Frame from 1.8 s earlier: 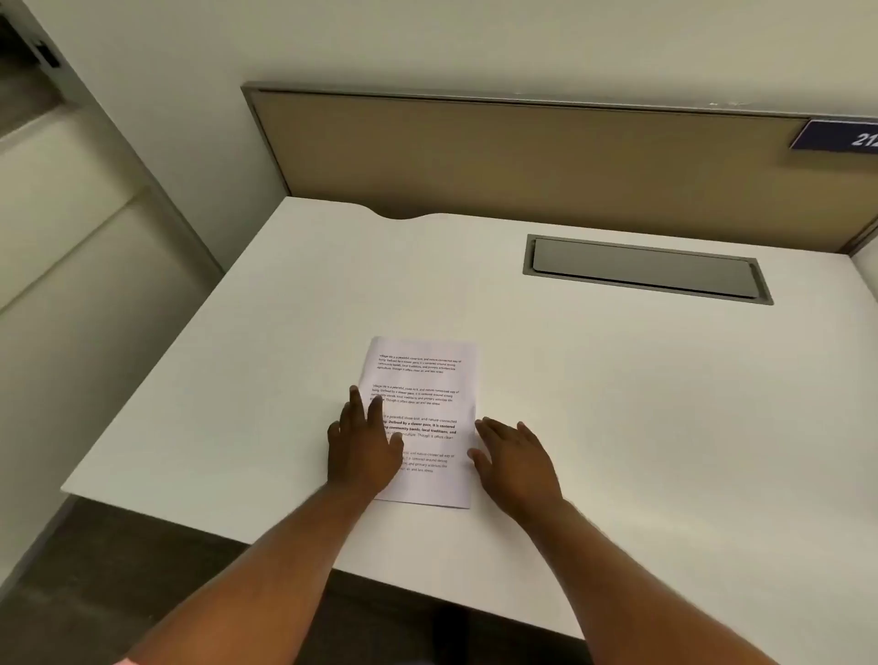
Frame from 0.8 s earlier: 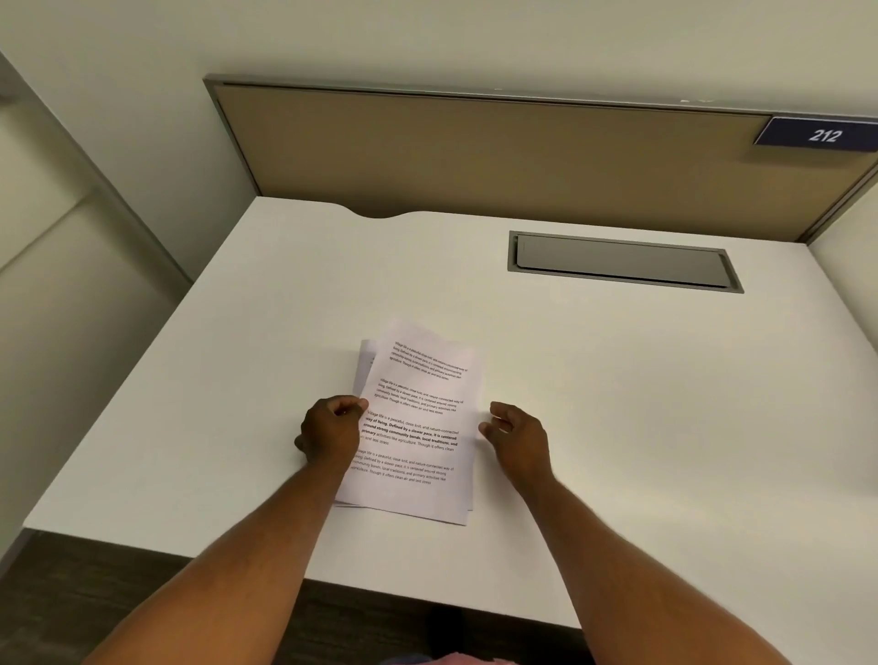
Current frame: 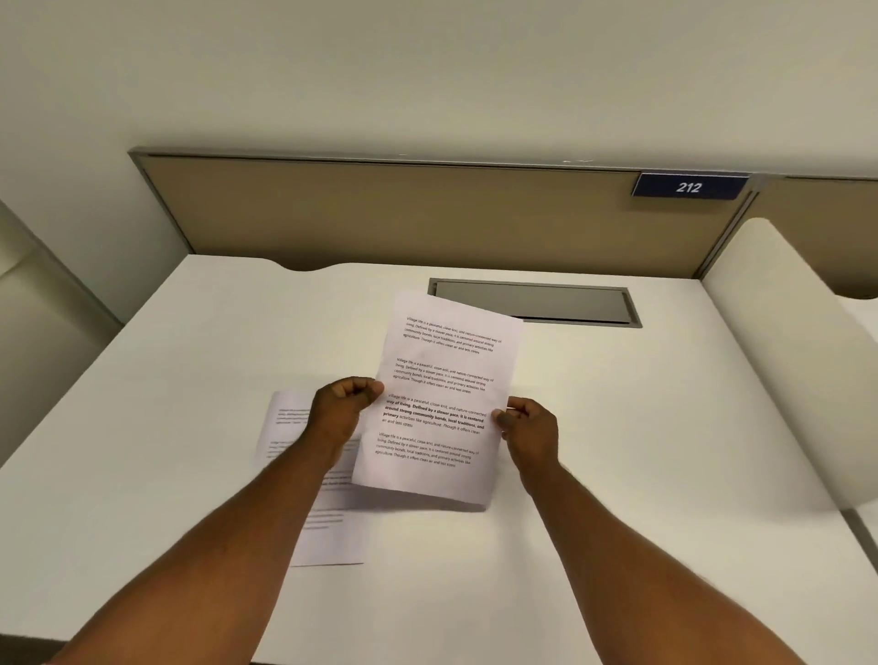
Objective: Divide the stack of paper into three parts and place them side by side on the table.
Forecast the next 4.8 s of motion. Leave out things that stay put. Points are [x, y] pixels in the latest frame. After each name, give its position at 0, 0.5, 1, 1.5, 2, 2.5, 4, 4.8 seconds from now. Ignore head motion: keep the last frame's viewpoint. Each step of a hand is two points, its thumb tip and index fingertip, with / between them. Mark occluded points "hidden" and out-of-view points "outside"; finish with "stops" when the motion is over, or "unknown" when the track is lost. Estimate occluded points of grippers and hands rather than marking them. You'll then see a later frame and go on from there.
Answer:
printed paper sheets: [440, 402] [578, 408] [671, 431] stops
printed paper sheets: [309, 473] [309, 473] [309, 473] [309, 473] [309, 473] [309, 473] [311, 475] [337, 449]
left hand: [382, 390]/[380, 387] [532, 404]/[529, 409] [625, 419]/[619, 426] [627, 419]/[600, 401] [574, 426]/[550, 383] [456, 432]/[445, 385] [267, 470]/[266, 473] [292, 442]/[293, 434]
right hand: [497, 417]/[501, 408] [642, 414]/[653, 405] [732, 435]/[739, 426] [728, 434]/[746, 411] [650, 443]/[685, 401] [513, 443]/[554, 403] [352, 504]/[374, 463] [394, 450]/[418, 426]

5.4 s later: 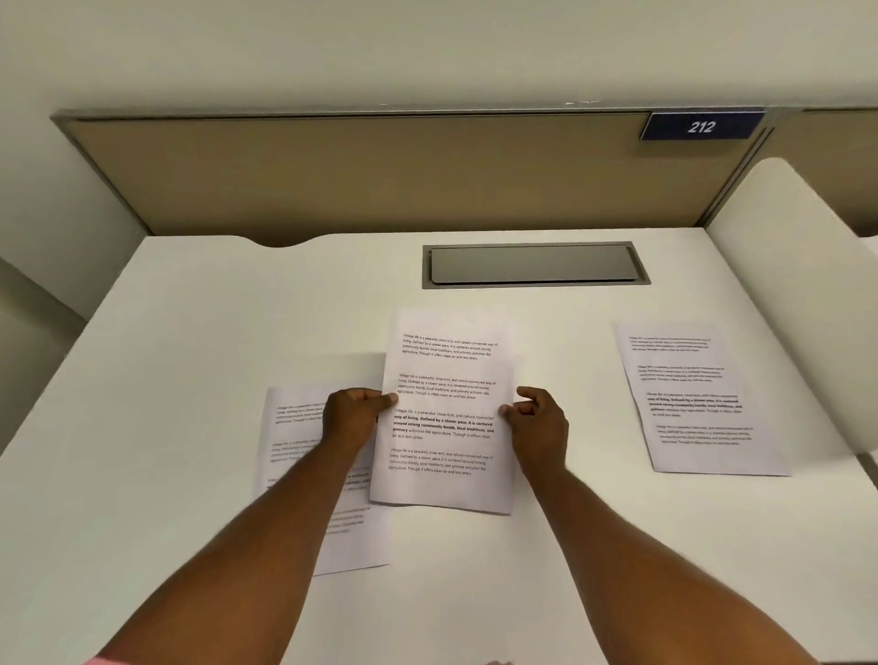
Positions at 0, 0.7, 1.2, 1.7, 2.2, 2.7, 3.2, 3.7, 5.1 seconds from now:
printed paper sheets: [446, 411] [540, 389] stops
printed paper sheets: [313, 473] [313, 473] [313, 473] [313, 473] [313, 473] [313, 473] [321, 470] [335, 461] [395, 389]
left hand: [397, 399]/[388, 403] [501, 374]/[483, 386] [498, 374]/[479, 379] [487, 399]/[452, 360] [400, 456]/[367, 407] [316, 494]/[272, 453] [288, 480]/[238, 451] [272, 456]/[272, 449] [351, 376]/[327, 368]
right hand: [504, 410]/[516, 393] [591, 387]/[601, 367] [593, 382]/[607, 361] [563, 397]/[592, 357] [472, 443]/[504, 393] [386, 489]/[420, 430] [360, 500]/[384, 449] [392, 463]/[415, 430] [445, 381]/[457, 356]

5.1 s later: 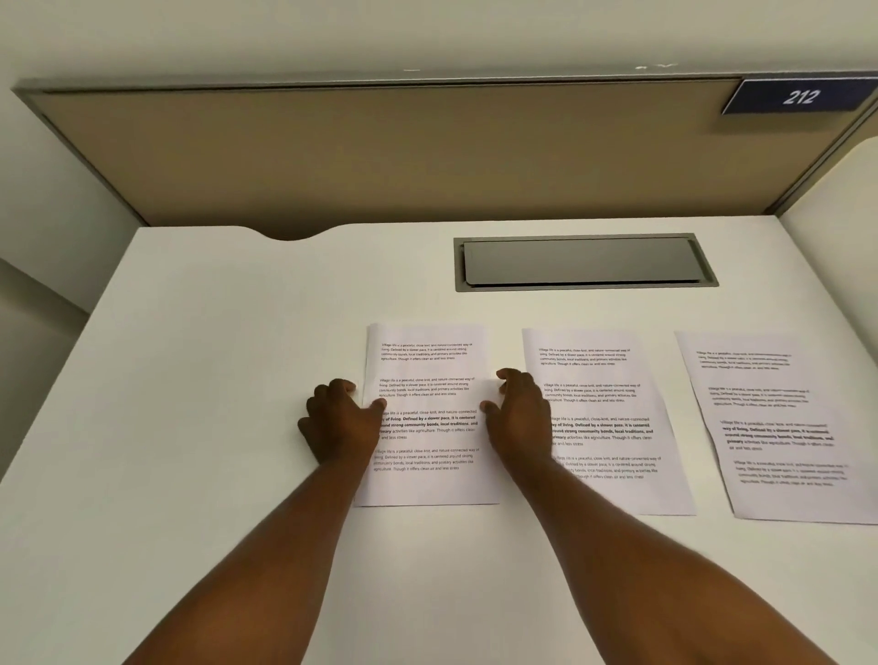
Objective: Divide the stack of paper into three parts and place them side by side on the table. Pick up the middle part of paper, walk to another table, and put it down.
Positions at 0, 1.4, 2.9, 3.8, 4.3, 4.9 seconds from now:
printed paper sheets: [601, 415] [601, 415] [696, 430] outside outside outside
left hand: [381, 402]/[352, 392] [575, 433]/[538, 422] [627, 430]/[605, 426] outside outside outside
right hand: [488, 408]/[501, 378] [652, 435]/[672, 394] [787, 452]/[798, 429] outside outside outside

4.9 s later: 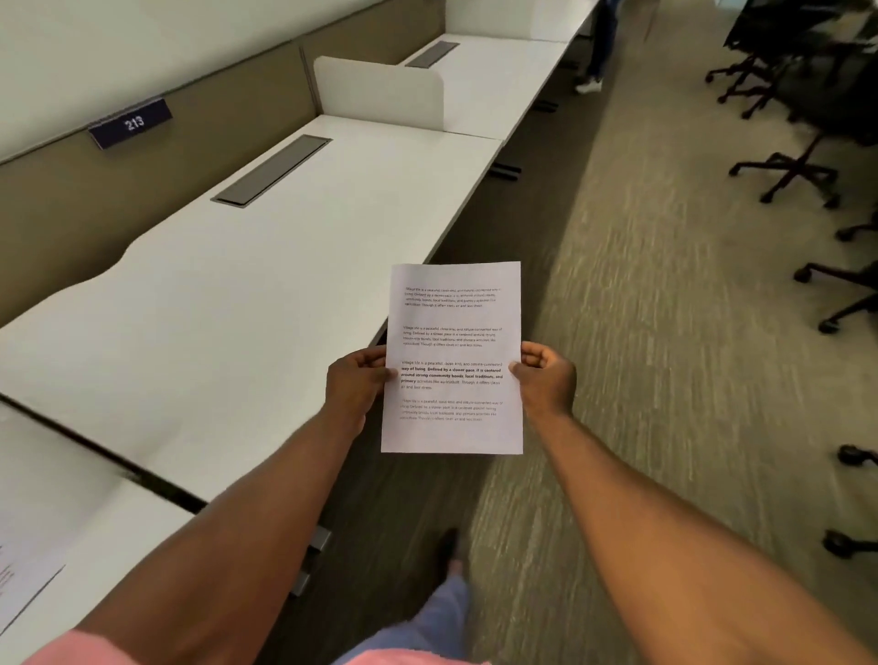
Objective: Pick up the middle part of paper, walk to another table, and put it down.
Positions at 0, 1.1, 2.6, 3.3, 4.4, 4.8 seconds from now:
printed paper sheets: [453, 358] [599, 148] [589, 45] [534, 38] [509, 65] [511, 62]
left hand: [394, 380]/[391, 356] [567, 145]/[563, 137] [573, 48]/[568, 44] [527, 46]/[522, 43] [507, 71]/[501, 72] [508, 64]/[498, 68]
right hand: [513, 370]/[516, 353] [633, 159]/[638, 151] [609, 49]/[610, 44] [543, 38]/[540, 34] [514, 59]/[511, 59] [514, 57]/[508, 53]

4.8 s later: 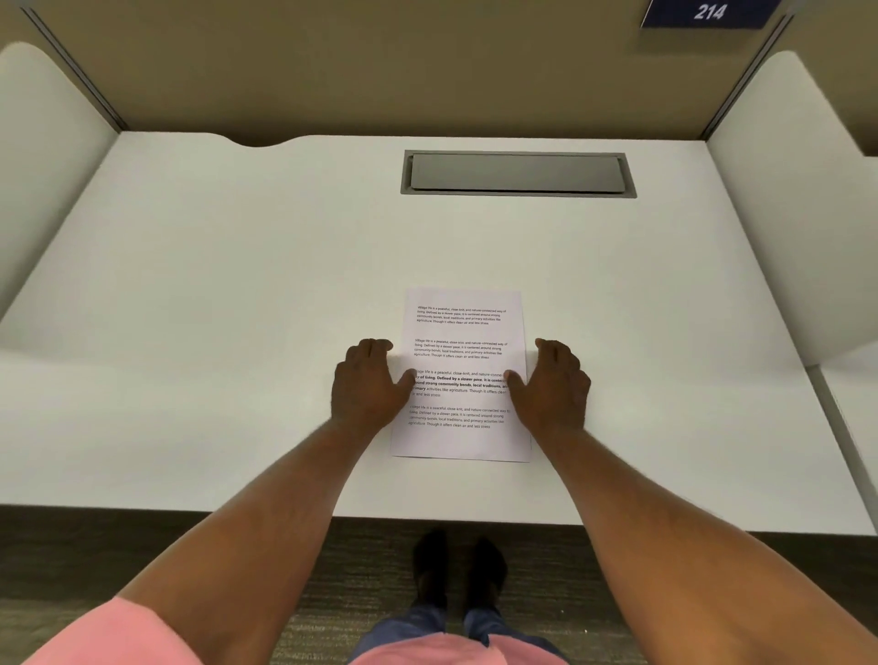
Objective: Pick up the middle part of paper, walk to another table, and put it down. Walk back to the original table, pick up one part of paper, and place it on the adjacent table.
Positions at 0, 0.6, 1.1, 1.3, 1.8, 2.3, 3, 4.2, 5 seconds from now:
left hand: [410, 372]/[387, 349] [415, 381]/[368, 334] [336, 435]/[269, 391] [256, 478]/[172, 445] [3, 602]/outside outside outside outside outside
right hand: [513, 371]/[543, 343] [479, 376]/[514, 322] [388, 408]/[408, 338] [310, 443]/[321, 363] [29, 559]/[35, 455] outside outside outside outside

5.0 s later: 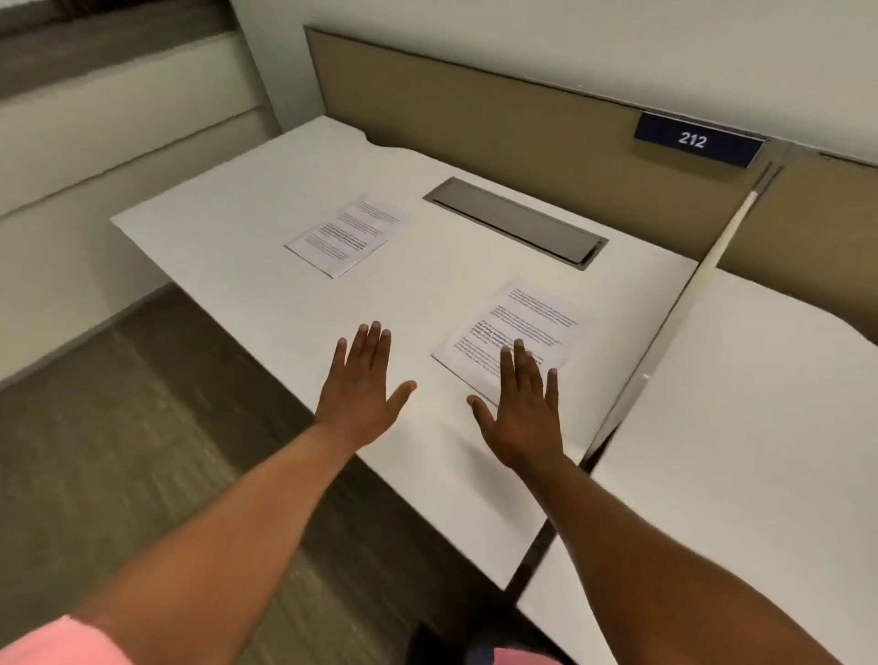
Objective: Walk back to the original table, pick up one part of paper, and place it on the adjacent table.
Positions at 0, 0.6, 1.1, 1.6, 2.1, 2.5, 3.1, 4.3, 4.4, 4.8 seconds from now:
printed paper sheets: [510, 340] [510, 340] [511, 333] [508, 329] [516, 326] [508, 331] [477, 390] outside outside outside
left hand: [409, 378]/[380, 330] [475, 329]/[463, 298] [480, 318]/[475, 309] [477, 320]/[474, 303] [474, 309]/[466, 301] [466, 312]/[468, 311] [428, 368]/[428, 365] [656, 658]/[650, 626] outside outside
right hand: [476, 396]/[510, 348] [535, 362]/[572, 350] [539, 356]/[571, 345] [545, 354]/[581, 347] [548, 366]/[554, 356] [543, 374]/[545, 368] [531, 424]/[525, 429] outside outside outside

